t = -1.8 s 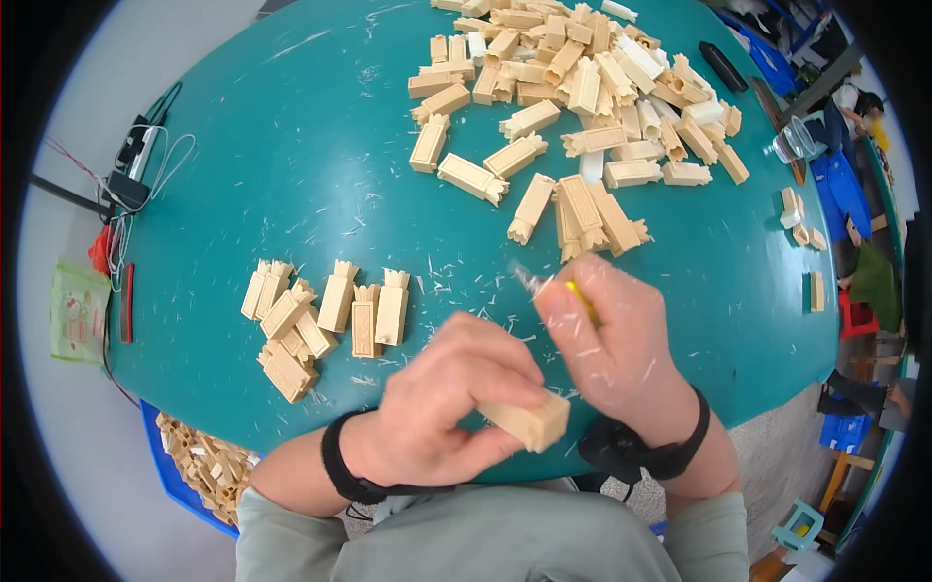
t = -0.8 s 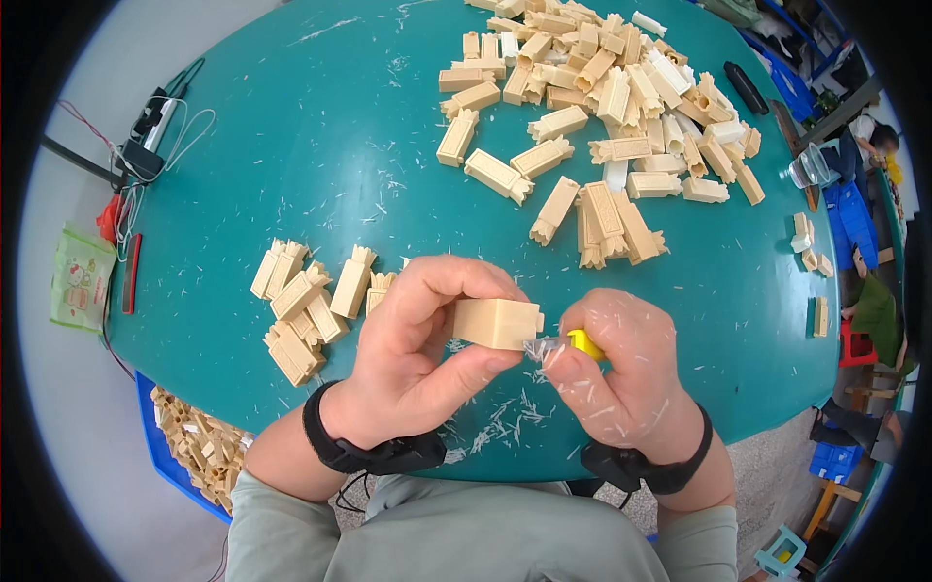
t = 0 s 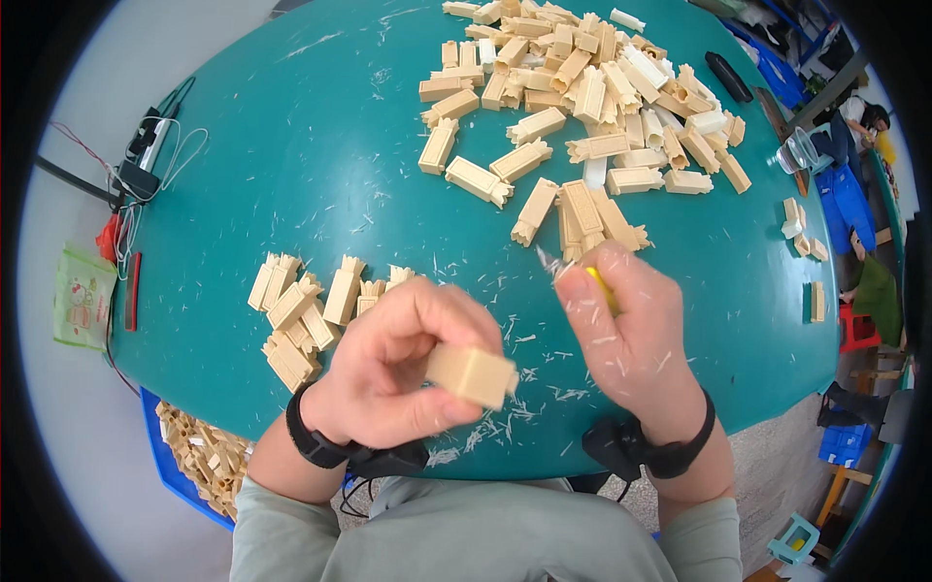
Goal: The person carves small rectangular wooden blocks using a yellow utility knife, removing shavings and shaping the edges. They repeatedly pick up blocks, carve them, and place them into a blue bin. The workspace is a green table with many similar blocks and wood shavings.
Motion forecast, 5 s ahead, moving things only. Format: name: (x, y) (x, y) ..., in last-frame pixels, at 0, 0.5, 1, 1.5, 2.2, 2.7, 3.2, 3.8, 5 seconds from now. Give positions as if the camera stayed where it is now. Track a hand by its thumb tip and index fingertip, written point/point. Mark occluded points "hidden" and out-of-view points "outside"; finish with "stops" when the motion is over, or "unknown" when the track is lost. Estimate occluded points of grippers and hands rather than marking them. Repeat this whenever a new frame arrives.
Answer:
yellow utility knife: (594, 278) (568, 318) (581, 283) hidden hidden hidden hidden (689, 245) (611, 295)
beige carved block: (470, 374) (476, 314) (490, 354) (424, 281) (350, 287) hidden hidden hidden hidden
bunch of beige blocks: (309, 313) (309, 313) (309, 313) (309, 313) (277, 307) (223, 457) hidden hidden hidden
beige carved block: (581, 210) (581, 210) (581, 210) hidden hidden hidden hidden (620, 240) (560, 243)
left hand: (472, 407)/(479, 327) (490, 340)/(469, 294) (495, 360)/(485, 336) (434, 284)/(417, 257) (364, 322)/(322, 263) (217, 470)/(204, 452) (220, 411)/(200, 366) (584, 266)/(621, 218) (511, 305)/(513, 220)
right hand: (549, 285)/(588, 302) (525, 322)/(566, 337) (539, 280)/(578, 308) (568, 251)/(592, 287) (557, 244)/(566, 264) (594, 214)/(590, 248) (564, 250)/(566, 264) (698, 236)/(660, 251) (555, 296)/(556, 259)

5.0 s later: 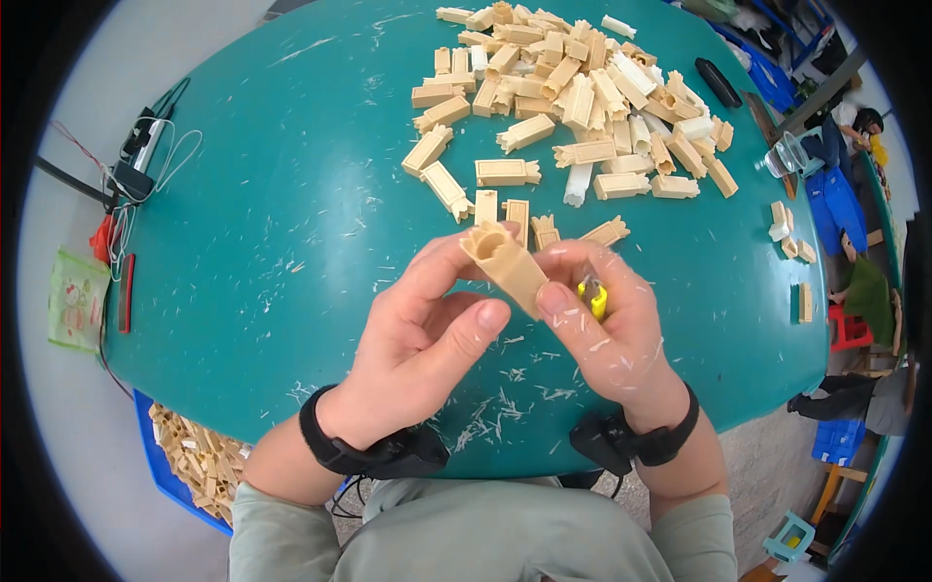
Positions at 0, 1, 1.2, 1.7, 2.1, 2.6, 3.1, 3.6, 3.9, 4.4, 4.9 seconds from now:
yellow utility knife: (593, 297) (576, 311) (583, 309) (561, 340) (547, 339) (547, 332) (553, 323) (613, 302) (568, 333) (546, 337) (545, 337)
beige carved block: (508, 268) (506, 320) (505, 314) (486, 254) (491, 260) (486, 260) (492, 268) (523, 287) (493, 311) (447, 317) (449, 325)
left hand: (495, 308)/(497, 226) (491, 329)/(477, 276) (483, 327)/(476, 291) (471, 333)/(455, 307) (477, 344)/(460, 322) (477, 338)/(458, 325) (477, 343)/(460, 324) (480, 340)/(460, 302) (495, 343)/(498, 279) (477, 342)/(432, 286) (478, 351)/(435, 300)
right hand: (537, 299)/(539, 263) (522, 325)/(525, 287) (531, 318)/(530, 285) (505, 369)/(532, 305) (498, 357)/(537, 338) (492, 349)/(540, 332) (512, 330)/(545, 319) (546, 296)/(558, 265) (510, 345)/(529, 287) (500, 353)/(534, 335) (493, 353)/(536, 335)

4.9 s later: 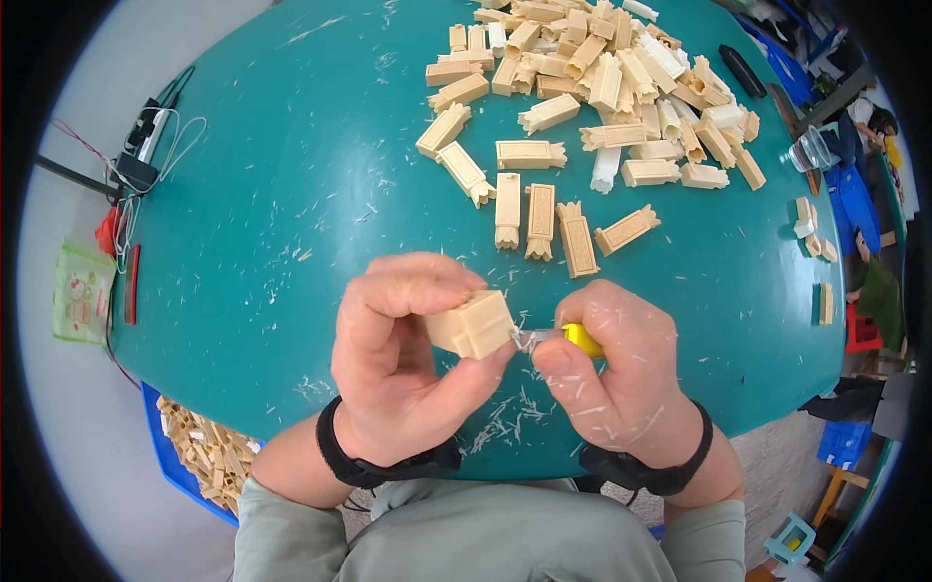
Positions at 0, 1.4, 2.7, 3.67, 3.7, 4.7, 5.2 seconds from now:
yellow utility knife: (577, 338) (588, 331) (590, 316) (626, 270) (625, 270) (598, 295) (578, 321)
beige carved block: (470, 324) (492, 309) (485, 321) hidden hidden (349, 282) (349, 282)
beige carved block: (507, 210) (507, 210) (507, 210) (507, 210) (507, 210) (475, 272) (469, 293)
left hand: (501, 352)/(456, 297) (516, 362)/(493, 260) (501, 344)/(469, 297) (413, 275)/(421, 253) (425, 272)/(433, 250) (489, 307)/(497, 235) (497, 326)/(472, 261)
right hand: (519, 355)/(566, 334) (537, 351)/(575, 334) (543, 321)/(582, 326) (589, 251)/(615, 280) (589, 250)/(614, 279) (560, 303)/(584, 306) (528, 334)/(569, 326)

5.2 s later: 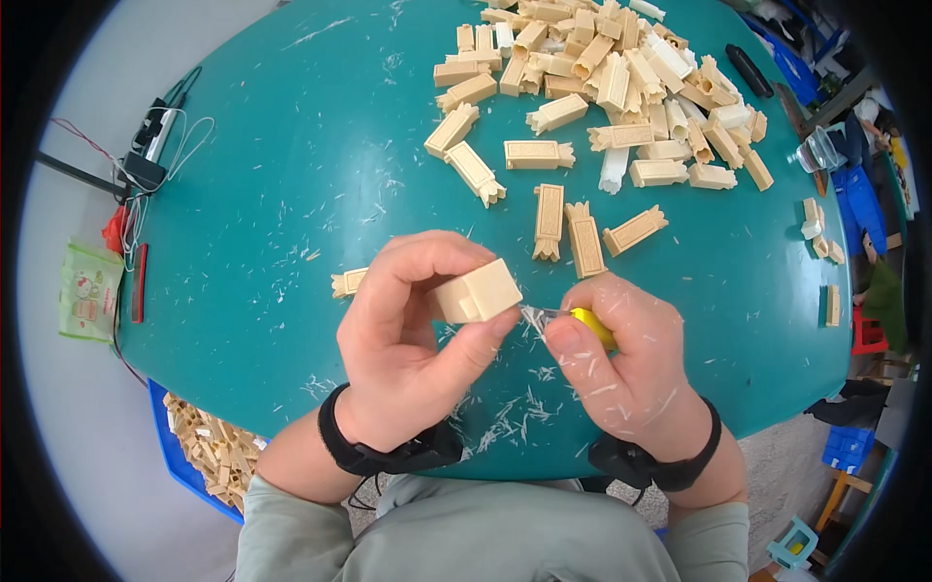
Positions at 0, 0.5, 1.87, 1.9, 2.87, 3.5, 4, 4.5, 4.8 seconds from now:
yellow utility knife: (585, 322) (587, 321) (605, 292) (603, 291) (601, 319) (601, 309) (596, 315) (611, 311) (624, 315)
beige carved block: (478, 292) (476, 302) (479, 310) (476, 318) (502, 333) (495, 314) (509, 315) (466, 275) (524, 296)
left hand: (505, 326)/(480, 261) (505, 329)/(465, 273) (517, 346)/(494, 258) (517, 347)/(491, 260) (518, 373)/(495, 295) (505, 337)/(482, 287) (506, 330)/(504, 310) (494, 314)/(458, 254) (513, 318)/(491, 246)
right hand: (536, 334)/(576, 326) (533, 330)/(579, 327) (565, 300)/(596, 314) (562, 302)/(593, 315) (547, 338)/(592, 319) (555, 316)/(594, 327) (550, 309)/(593, 320) (550, 321)/(584, 304) (563, 322)/(587, 300)

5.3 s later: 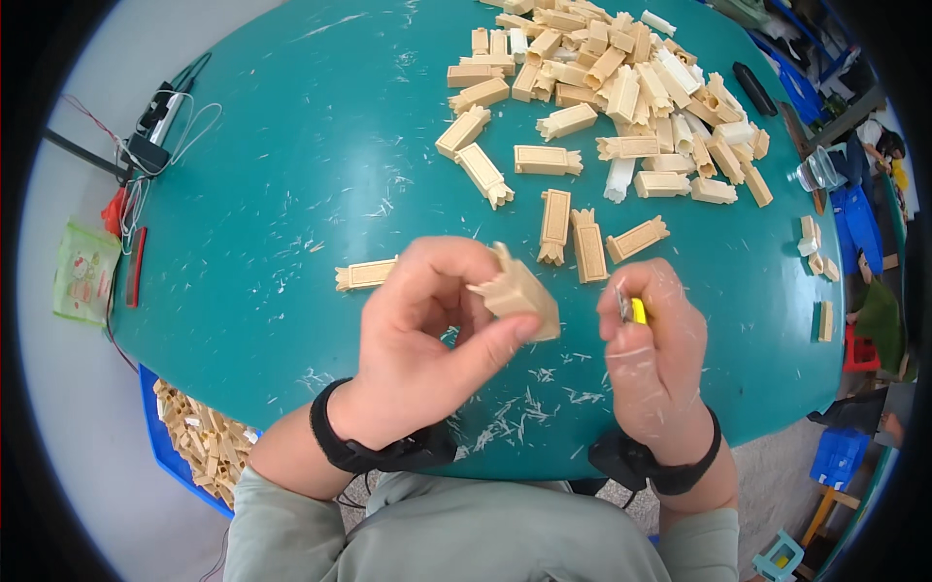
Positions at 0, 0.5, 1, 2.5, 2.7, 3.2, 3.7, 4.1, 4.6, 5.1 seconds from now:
yellow utility knife: (635, 310) (584, 340) (580, 342) (647, 261) (642, 260) (603, 312) (600, 320) (594, 326) stops
beige carved block: (517, 295) (546, 261) (538, 256) (407, 280) stops
beige carved block: (555, 226) (555, 226) hidden (551, 214) (518, 246) (498, 279) (499, 300) (497, 287) (490, 298) (495, 309)
left hand: (519, 332)/(503, 254) (499, 326)/(507, 311) (507, 325)/(504, 310) (542, 288)/(558, 251) (509, 276)/(509, 241) (516, 322)/(517, 240) (527, 336)/(496, 252) (515, 316)/(493, 249) (510, 331)/(472, 271) (513, 337)/(482, 283)
right hand: (574, 331)/(604, 309) (538, 351)/(570, 337) (528, 357)/(569, 347) (638, 266)/(626, 270) (635, 262)/(625, 274) (568, 326)/(586, 316) (554, 334)/(586, 326) (546, 339)/(581, 333) (541, 336)/(580, 330) (535, 337)/(585, 337)

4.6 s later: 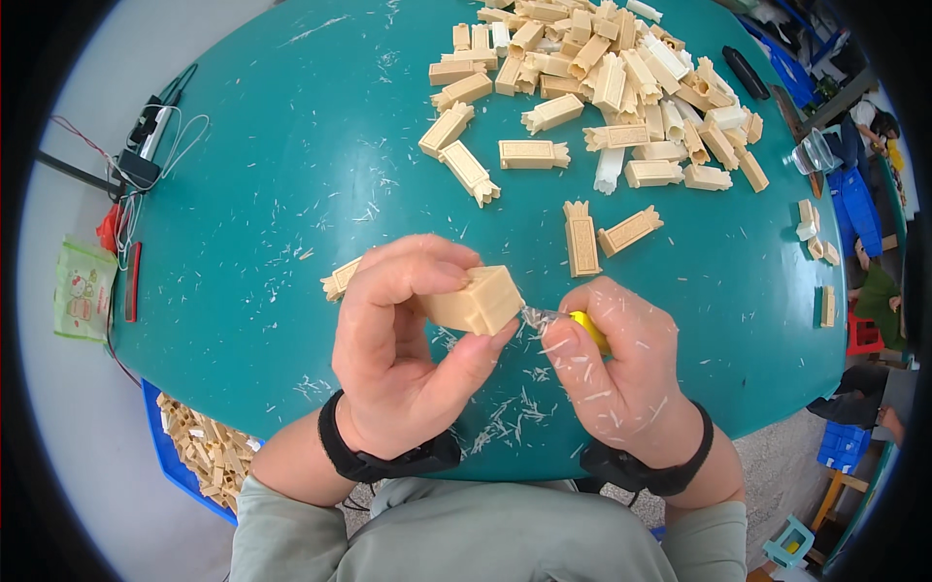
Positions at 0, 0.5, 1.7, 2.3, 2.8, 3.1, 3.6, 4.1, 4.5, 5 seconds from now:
yellow utility knife: (581, 323) (580, 326) (590, 328) (584, 285) (597, 331) (591, 332) (602, 303) (585, 319) (594, 289) (602, 324)
beige carved block: (473, 301) (479, 311) (484, 329) (510, 320) (498, 316) (494, 323) (497, 315) (496, 315) (498, 326) (511, 281)
left hand: (497, 333)/(451, 275) (500, 339)/(463, 286) (514, 365)/(470, 299) (533, 378)/(517, 289) (521, 363)/(499, 273) (510, 368)/(491, 286) (509, 360)/(508, 263) (497, 326)/(487, 299) (502, 335)/(484, 303) (490, 292)/(477, 241)
right hand: (530, 337)/(571, 329) (523, 338)/(576, 336) (538, 348)/(583, 335) (569, 294)/(593, 304) (545, 358)/(584, 335) (537, 357)/(582, 338) (561, 320)/(593, 321) (535, 325)/(576, 333) (557, 291)/(589, 307) (544, 334)/(570, 314)

